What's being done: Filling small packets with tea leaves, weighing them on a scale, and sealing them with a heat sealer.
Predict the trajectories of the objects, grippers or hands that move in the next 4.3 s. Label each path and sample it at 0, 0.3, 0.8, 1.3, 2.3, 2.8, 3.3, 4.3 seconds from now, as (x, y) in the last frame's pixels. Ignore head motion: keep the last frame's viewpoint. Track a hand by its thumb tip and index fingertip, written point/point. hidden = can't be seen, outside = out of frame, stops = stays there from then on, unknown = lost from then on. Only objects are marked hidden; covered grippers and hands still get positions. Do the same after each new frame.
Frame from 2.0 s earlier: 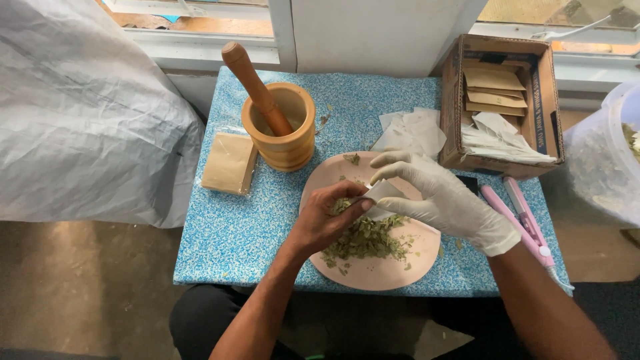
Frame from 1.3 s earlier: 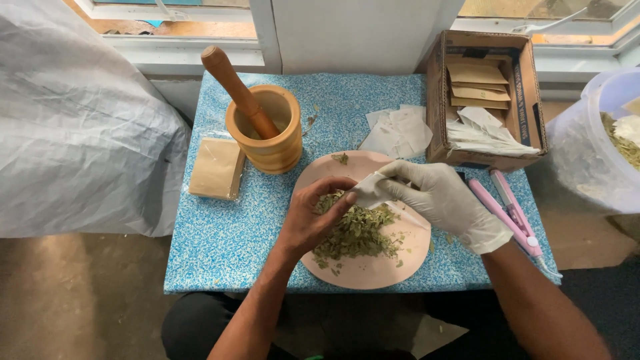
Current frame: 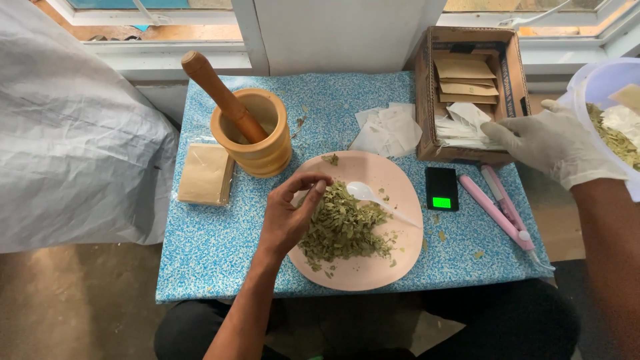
white paper tea packet: hidden hidden hidden hidden (371, 127) (370, 125) (349, 175) (344, 189)
left hand: (324, 185)/(331, 183) (324, 185)/(331, 184) (324, 184)/(331, 182) (322, 180)/(330, 177) (324, 184)/(331, 177) (322, 182)/(330, 175) (338, 190)/(332, 163) (330, 183)/(338, 177)
right hand: (485, 126)/(493, 130) (489, 122)/(494, 132) (487, 97)/(489, 98) (396, 120)/(397, 113) (376, 141)/(384, 127) (368, 130)/(379, 120) (360, 177)/(365, 173) (351, 202)/(360, 189)

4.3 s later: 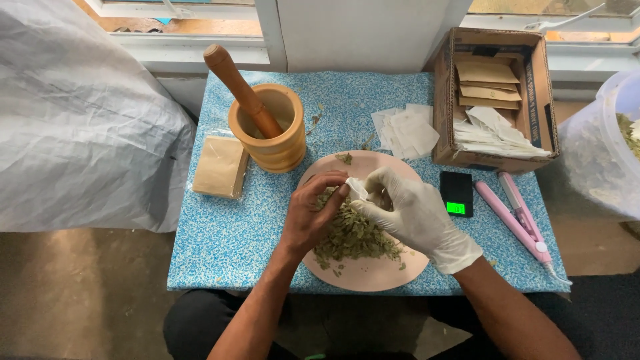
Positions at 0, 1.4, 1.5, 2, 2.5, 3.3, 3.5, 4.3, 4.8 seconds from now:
white paper tea packet: (356, 190) (364, 218) (367, 217) (367, 209) (357, 200) (359, 200) (359, 207) (347, 204) (359, 207)
left hand: (343, 183)/(351, 178) (357, 202)/(359, 194) (358, 202)/(358, 198) (361, 208)/(360, 199) (349, 191)/(352, 184) (368, 213)/(361, 168) (351, 195)/(362, 178) (341, 185)/(349, 177) (358, 203)/(366, 190)
right hand: (362, 204)/(372, 191) (369, 196)/(360, 192) (370, 194)/(362, 189) (365, 194)/(359, 190) (380, 199)/(361, 196) (368, 195)/(365, 186) (372, 190)/(368, 191) (374, 201)/(352, 192) (368, 200)/(363, 201)

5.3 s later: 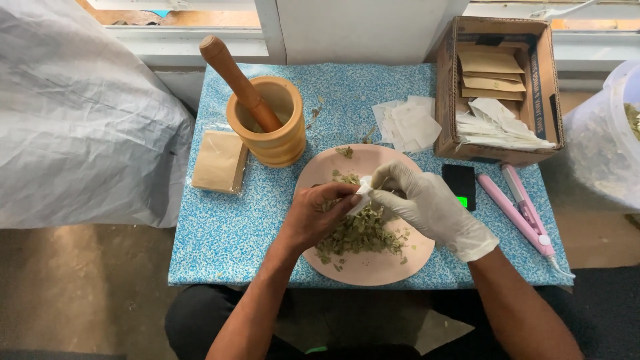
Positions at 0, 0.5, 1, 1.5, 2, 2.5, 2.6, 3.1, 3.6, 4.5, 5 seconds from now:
left hand: (357, 196)/(362, 186) (357, 194)/(357, 190) (356, 198)/(355, 194) (355, 201)/(351, 199) (358, 211)/(353, 205) (361, 210)/(354, 197) (359, 205)/(356, 192) (352, 195)/(362, 168) (357, 203)/(368, 172) (359, 205)/(361, 172) (349, 204)/(355, 174)
right hand: (369, 198)/(366, 188) (373, 193)/(359, 185) (374, 192)/(364, 186) (371, 199)/(360, 192) (372, 207)/(364, 195) (377, 195)/(370, 190) (381, 180)/(374, 190) (384, 178)/(366, 177) (377, 193)/(366, 186) (363, 202)/(360, 182) (374, 199)/(368, 186)

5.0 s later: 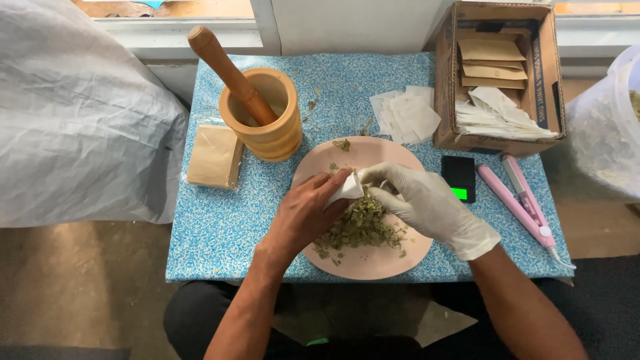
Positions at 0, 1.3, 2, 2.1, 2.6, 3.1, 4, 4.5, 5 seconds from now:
white paper tea packet: (346, 189) (336, 184) (337, 203) (337, 203) (330, 200) (328, 199) (323, 195) stops
white plastic spoon: hidden (391, 176) (393, 204) (391, 202) (397, 188) (399, 191) (392, 198) hidden hidden
left hand: (346, 199)/(352, 167) (335, 194)/(331, 180) (335, 214)/(346, 192) (337, 214)/(347, 191) (329, 211)/(340, 183) (329, 212)/(341, 182) (326, 210)/(335, 181) stops
right hand: (372, 194)/(366, 180) (407, 189)/(408, 183) (411, 199)/(418, 213) (407, 198)/(414, 211) (412, 188)/(409, 193) (420, 187)/(411, 178) (400, 206)/(407, 199) (378, 221)/(389, 210) (377, 219)/(387, 210)

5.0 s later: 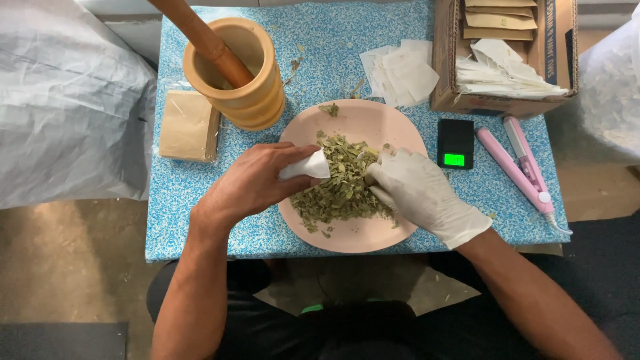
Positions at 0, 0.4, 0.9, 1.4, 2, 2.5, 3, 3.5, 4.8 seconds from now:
right hand: (369, 190)/(379, 181) (377, 184)/(377, 179) (371, 162)/(369, 159) (362, 135)/(366, 130) (342, 103)/(342, 99) (405, 157)/(410, 147) (404, 175)/(420, 170) (373, 173)/(383, 164) (407, 173)/(416, 169)

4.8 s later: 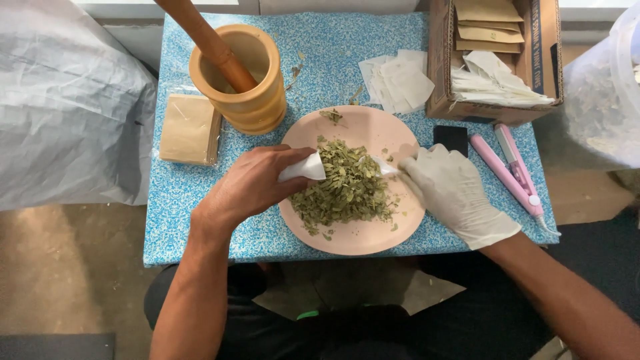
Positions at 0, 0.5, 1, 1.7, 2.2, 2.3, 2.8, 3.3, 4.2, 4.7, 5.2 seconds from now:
white paper tea packet: (305, 169) (317, 175) (322, 178) (324, 179) (325, 177) (325, 177) (324, 175) (323, 174) (317, 169) (317, 172) (323, 176)
white plastic spoon: (387, 169) (394, 156) (373, 165) (363, 167) (355, 165) (352, 165) (346, 161) (351, 154) (383, 171) (386, 162) (380, 156)
left hand: (306, 183)/(316, 152) (316, 187)/(328, 159) (327, 194)/(330, 162) (326, 195)/(332, 162) (326, 194)/(328, 166) (326, 194)/(327, 167) (326, 191)/(321, 172) (322, 190)/(321, 172) (323, 192)/(324, 163) (326, 195)/(324, 165) (332, 195)/(322, 171)
right hand: (404, 177)/(413, 172) (416, 159)/(418, 154) (404, 162)/(397, 149) (388, 163)/(382, 153) (388, 152)/(377, 152) (392, 148)/(379, 156) (406, 129)/(390, 161) (400, 137)/(388, 146) (406, 165)/(405, 167) (413, 155)/(409, 155) (411, 150)/(401, 142)

